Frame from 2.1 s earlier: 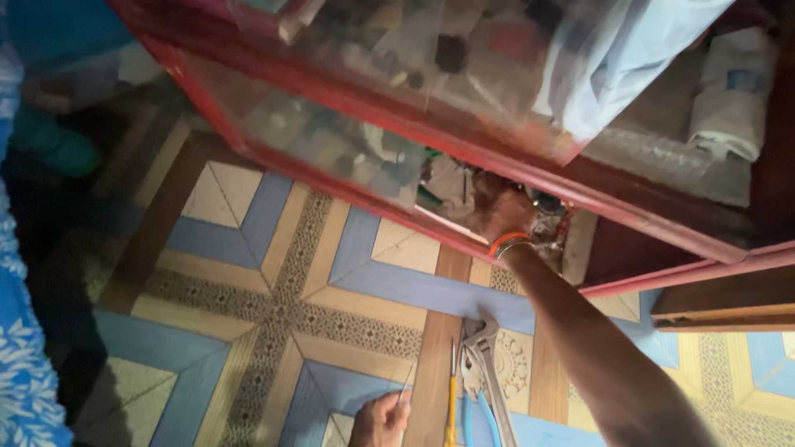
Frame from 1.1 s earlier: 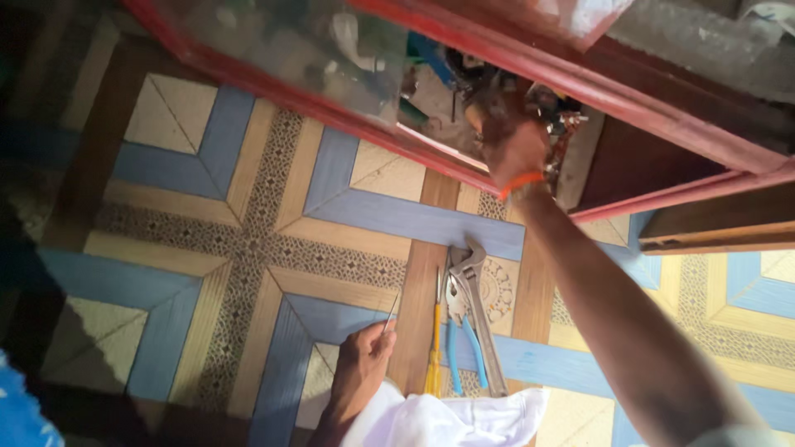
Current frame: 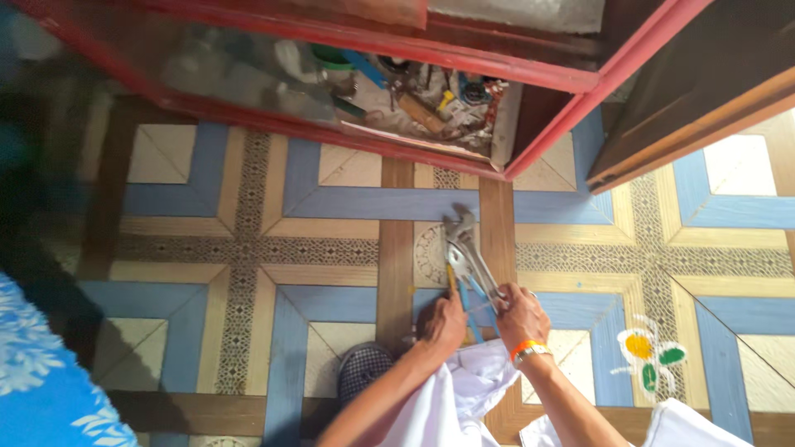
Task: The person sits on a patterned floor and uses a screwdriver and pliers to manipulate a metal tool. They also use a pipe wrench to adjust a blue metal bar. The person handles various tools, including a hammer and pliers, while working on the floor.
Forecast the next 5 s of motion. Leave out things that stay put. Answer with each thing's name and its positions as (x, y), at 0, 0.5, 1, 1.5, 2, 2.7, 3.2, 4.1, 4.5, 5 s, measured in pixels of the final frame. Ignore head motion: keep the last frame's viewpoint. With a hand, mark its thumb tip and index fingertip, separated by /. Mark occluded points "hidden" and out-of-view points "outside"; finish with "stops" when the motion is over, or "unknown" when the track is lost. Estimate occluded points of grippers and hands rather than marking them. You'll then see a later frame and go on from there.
steel adjustable wrench: (481, 272) (505, 287) (528, 299) (519, 298) (623, 352) hidden hidden hidden outside (707, 397)
yellow-handled screwdriver: (453, 287) (454, 308) stops
blue-handled pliers: (467, 284) (483, 318) stops
thin metal file: hidden hidden (431, 310) (434, 306) (346, 174) outside hidden hidden outside (672, 359)
left hand: (465, 316)/(451, 292) (435, 320)/(431, 290) (419, 335)/(421, 322) (419, 330)/(426, 312) (296, 387)/(288, 216) outside outside outside outside (645, 380)/(664, 361)
right hand: (499, 299)/(501, 290) (494, 331)/(496, 305) (507, 338)/(502, 330) (517, 323)/(536, 321) (601, 357)/(626, 368) outside outside outside outside (677, 442)/(677, 443)

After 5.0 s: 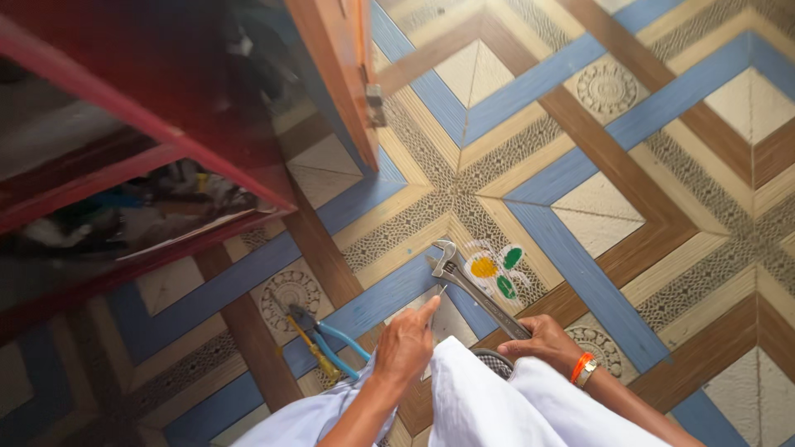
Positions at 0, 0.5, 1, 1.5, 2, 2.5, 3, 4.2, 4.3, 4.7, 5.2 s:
steel adjustable wrench: (487, 304) (494, 311) (493, 310) (490, 306) (491, 301) (492, 294) (497, 293) (466, 306) (463, 312) (456, 310) (469, 323)
thin metal file: (440, 293) (448, 283) (451, 287) (455, 288) (446, 278) (446, 274) (462, 265) (376, 254) stops
left hand: (425, 325)/(435, 298) (442, 305)/(448, 282) (440, 310)/(452, 292) (446, 318)/(453, 292) (438, 299)/(447, 281) (435, 302)/(441, 272) (447, 285)/(458, 265) (448, 255)/(453, 253) (445, 262)/(448, 257) (462, 266)/(462, 272) (477, 319)/(484, 321)
right hand: (499, 350)/(510, 347) (516, 331)/(523, 355) (504, 346)/(515, 355) (505, 350)/(517, 348) (498, 345)/(511, 341) (513, 342)/(504, 345) (508, 328)/(508, 345) (474, 350)/(477, 371) (469, 364)/(471, 372) (493, 326)/(472, 323) (506, 283)/(499, 278)

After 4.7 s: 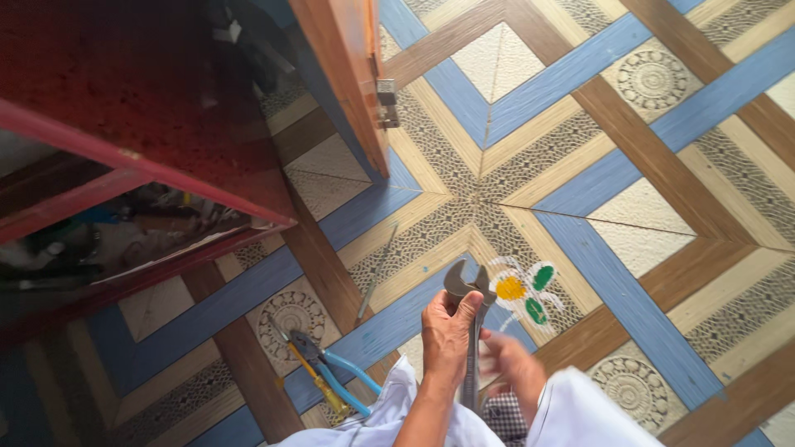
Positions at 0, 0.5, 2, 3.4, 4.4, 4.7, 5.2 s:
steel adjustable wrench: (471, 344) (485, 356) (505, 333) (515, 342) (505, 331) stops
yellow-handled screwdriver: (307, 366) (307, 366) (307, 366) (307, 366) (288, 365) (295, 356) (349, 322)
blue-handled pliers: (327, 364) (327, 364) (327, 364) (327, 364) (311, 374) (332, 366) (331, 357)
left hand: (477, 293)/(476, 298) (495, 355)/(503, 356) (512, 367)/(516, 373) (531, 379)/(532, 379) (360, 373)/(310, 366) (344, 360)/(311, 359) (358, 348)/(354, 333)
right hand: (510, 354)/(486, 348) (526, 307)/(517, 300) (506, 287)/(533, 264) (506, 291)/(506, 286) (490, 313)/(490, 307) (494, 310)/(492, 307) (491, 316)/(494, 316)

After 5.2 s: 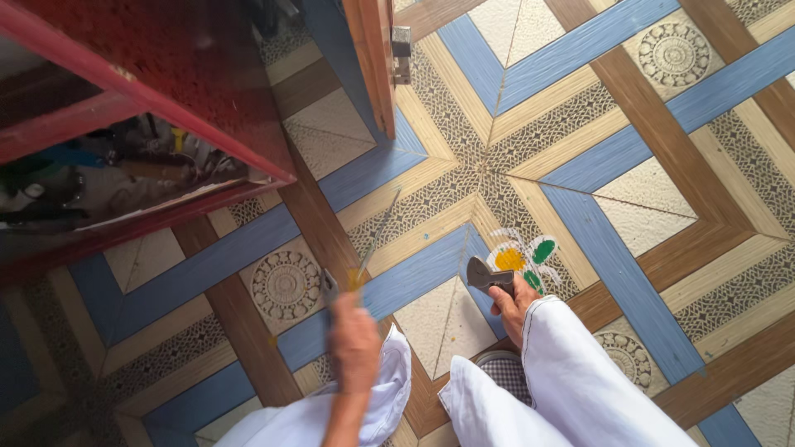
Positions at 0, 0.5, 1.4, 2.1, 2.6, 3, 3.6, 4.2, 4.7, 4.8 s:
steel adjustable wrench: (511, 308) (524, 312) (523, 308) (526, 304) (535, 303) (535, 300) (545, 304) (550, 306) (559, 312) (558, 311)
yellow-handled screwdriver: (354, 288) (453, 319) (450, 316) (449, 308) (442, 303) (451, 310) (448, 302) (447, 301) (448, 308) (446, 310)
left hand: (359, 316)/(355, 300) (446, 332)/(447, 314) (446, 331)/(445, 313) (444, 325)/(445, 313) (435, 315)/(439, 305) (447, 323)/(447, 315) (438, 314)/(443, 309) (438, 314)/(446, 300) (448, 326)/(446, 307) (447, 328)/(443, 313)
right hand: (494, 290)/(496, 291) (497, 288)/(509, 295) (500, 289)/(513, 295) (507, 292)/(512, 288) (505, 291)/(515, 289) (502, 286)/(506, 280) (502, 283)/(513, 276) (507, 283)/(515, 279) (504, 284)/(523, 284) (505, 282)/(523, 284)

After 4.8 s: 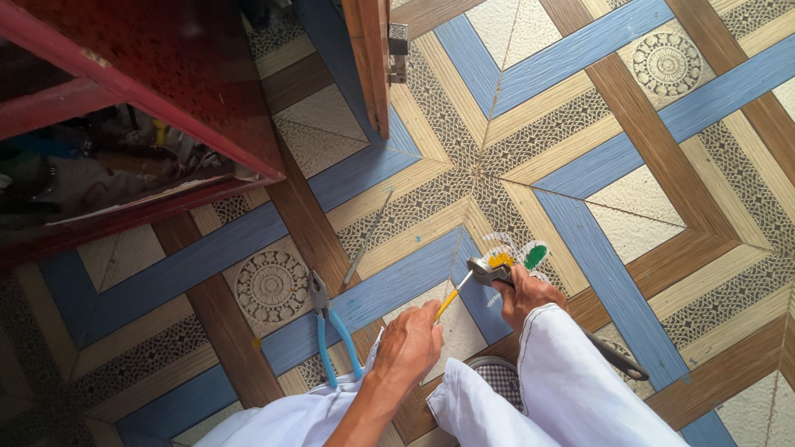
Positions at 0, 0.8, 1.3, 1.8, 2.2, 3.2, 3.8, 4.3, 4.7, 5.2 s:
steel adjustable wrench: (549, 313) (537, 309) (536, 309) (526, 312) (511, 298) (493, 291) (476, 272) (464, 257) (466, 257) (471, 259)
yellow-handled screwdriver: (440, 310) (412, 328) (438, 319) (416, 303) (416, 302) (446, 314) (429, 277) (455, 321) (421, 285) (431, 295)
left hand: (439, 329)/(435, 313) (403, 337)/(407, 324) (428, 326)/(427, 326) (405, 320)/(412, 302) (407, 325)/(417, 296) (438, 333)/(446, 306) (429, 299)/(432, 268) (449, 334)/(466, 307) (417, 301)/(428, 274) (434, 302)/(443, 274)
right hand: (497, 283)/(515, 285) (492, 299)/(500, 276) (489, 302)/(488, 271) (477, 312)/(489, 271) (464, 294)/(485, 247) (473, 295)/(484, 275) (493, 309)/(502, 290) (488, 303)/(488, 270) (497, 310)/(495, 277) (495, 306)/(497, 275)

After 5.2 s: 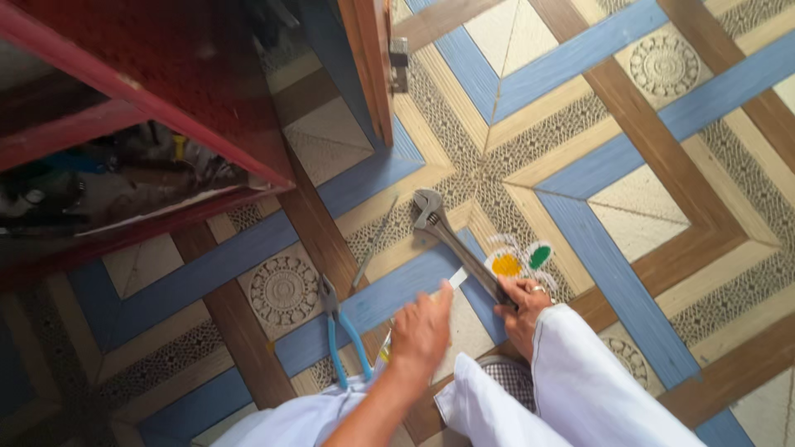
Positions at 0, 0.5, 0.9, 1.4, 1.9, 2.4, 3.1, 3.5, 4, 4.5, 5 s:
steel adjustable wrench: (473, 263) (471, 263) (471, 270) (469, 266) (483, 275) (515, 271) (523, 275) stops
yellow-handled screwdriver: (434, 300) (421, 286) (411, 279) (413, 283) (398, 299) (411, 247) (415, 323) (422, 276) (420, 281) (422, 315) (422, 317)
left hand: (437, 307)/(445, 279) (428, 290)/(430, 264) (409, 289)/(421, 265) (412, 293)/(421, 271) (398, 317)/(397, 284) (408, 276)/(407, 241) (410, 348)/(413, 305) (415, 303)/(422, 263) (422, 294)/(423, 268) (416, 346)/(418, 305) (418, 355)/(418, 307)
right hand: (499, 309)/(499, 278) (502, 310)/(495, 280) (498, 316)/(498, 287) (498, 316)/(495, 287) (505, 334)/(512, 310) (506, 330)/(524, 298) (495, 298)/(534, 264) (496, 300)/(533, 265) stops

